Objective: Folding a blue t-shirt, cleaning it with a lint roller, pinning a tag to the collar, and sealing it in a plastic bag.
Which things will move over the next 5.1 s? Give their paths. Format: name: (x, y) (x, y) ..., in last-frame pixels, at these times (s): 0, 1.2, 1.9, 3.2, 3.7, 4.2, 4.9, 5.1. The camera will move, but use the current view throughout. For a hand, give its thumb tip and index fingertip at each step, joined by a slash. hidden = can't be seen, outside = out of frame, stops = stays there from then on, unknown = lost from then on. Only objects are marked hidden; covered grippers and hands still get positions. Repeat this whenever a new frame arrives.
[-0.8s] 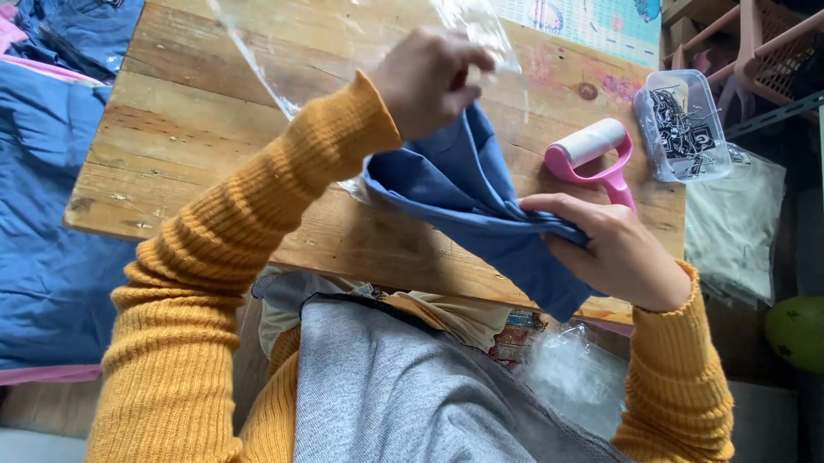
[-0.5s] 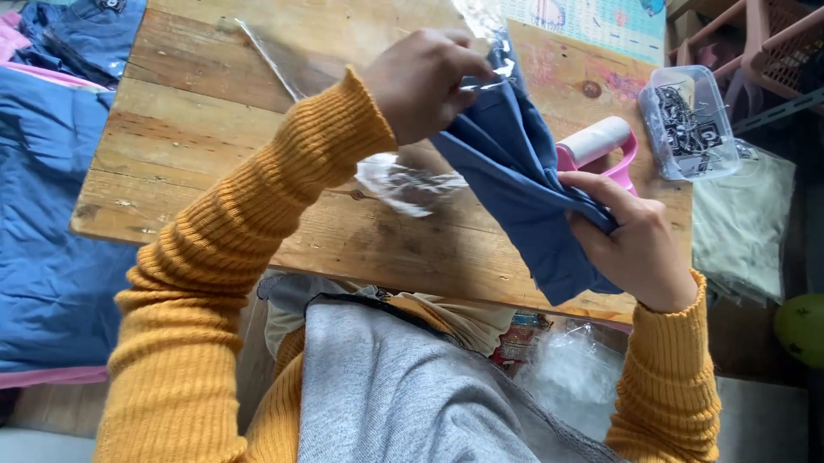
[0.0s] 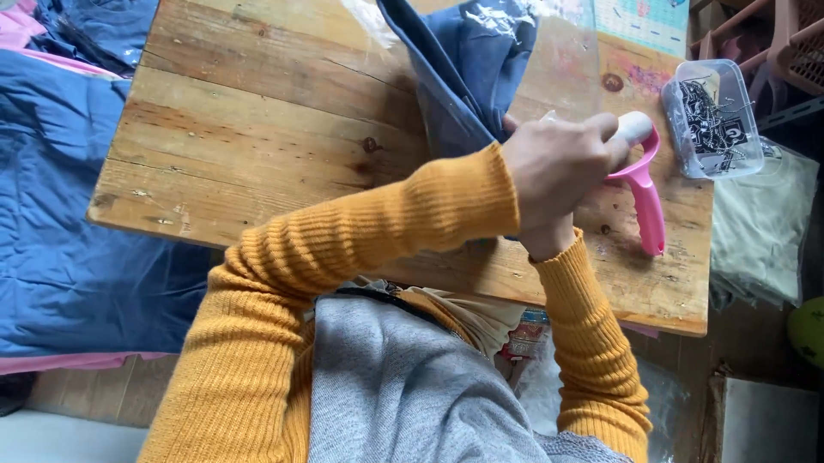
folded blue t-shirt: (463, 71) (437, 107) (427, 111) (411, 85) (360, 22) (369, 61) stops
clear plastic bag: (483, 64) (429, 103) (424, 88) (414, 75) (370, 16) (387, 44) stops
left hand: (590, 151)/(602, 146) (410, 233)/(409, 177) (391, 227)/(383, 170) (385, 104)/(383, 60) (390, 90)/(390, 26) (381, 190)/(400, 120) (312, 158)/(316, 155) (303, 136)/(310, 139)
right hand: (521, 174)/(530, 158) (500, 129)/(498, 124) (419, 192)/(411, 146) (446, 176)/(457, 101) (403, 135)/(400, 79) (485, 170)/(480, 152) (498, 157)/(490, 146) (497, 127)/(492, 126)

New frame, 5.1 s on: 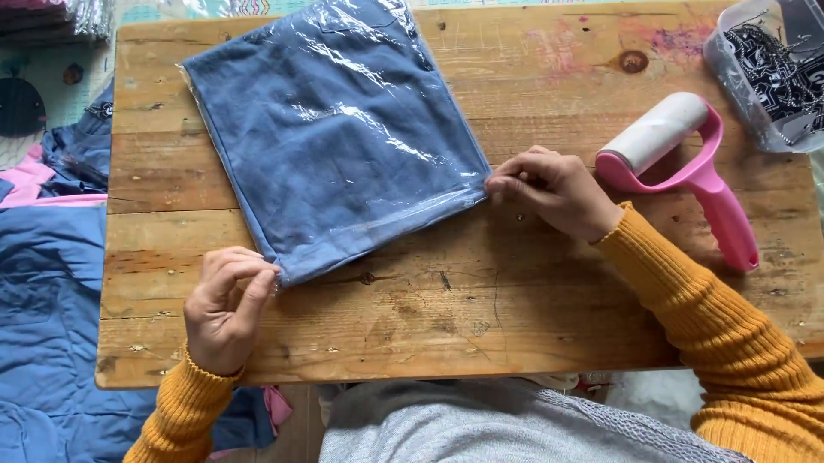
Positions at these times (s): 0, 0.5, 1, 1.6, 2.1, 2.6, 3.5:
folded blue t-shirt: (337, 141) (337, 141) (337, 141) (337, 141) (337, 141) (330, 143) (401, 192)
clear plastic bag: (337, 141) (329, 136) (337, 149) (311, 123) (318, 112) (322, 146) (387, 221)
left hand: (266, 271)/(276, 269) (270, 253)/(272, 253) (237, 246)/(210, 202) (377, 275)/(391, 209) (361, 276)/(367, 201) (317, 286)/(312, 246) unknown
right hand: (496, 182)/(490, 182) (473, 170)/(479, 170) (470, 174)/(492, 170) (411, 236)/(395, 167) (407, 243)/(386, 168) (422, 236)/(404, 175) outside

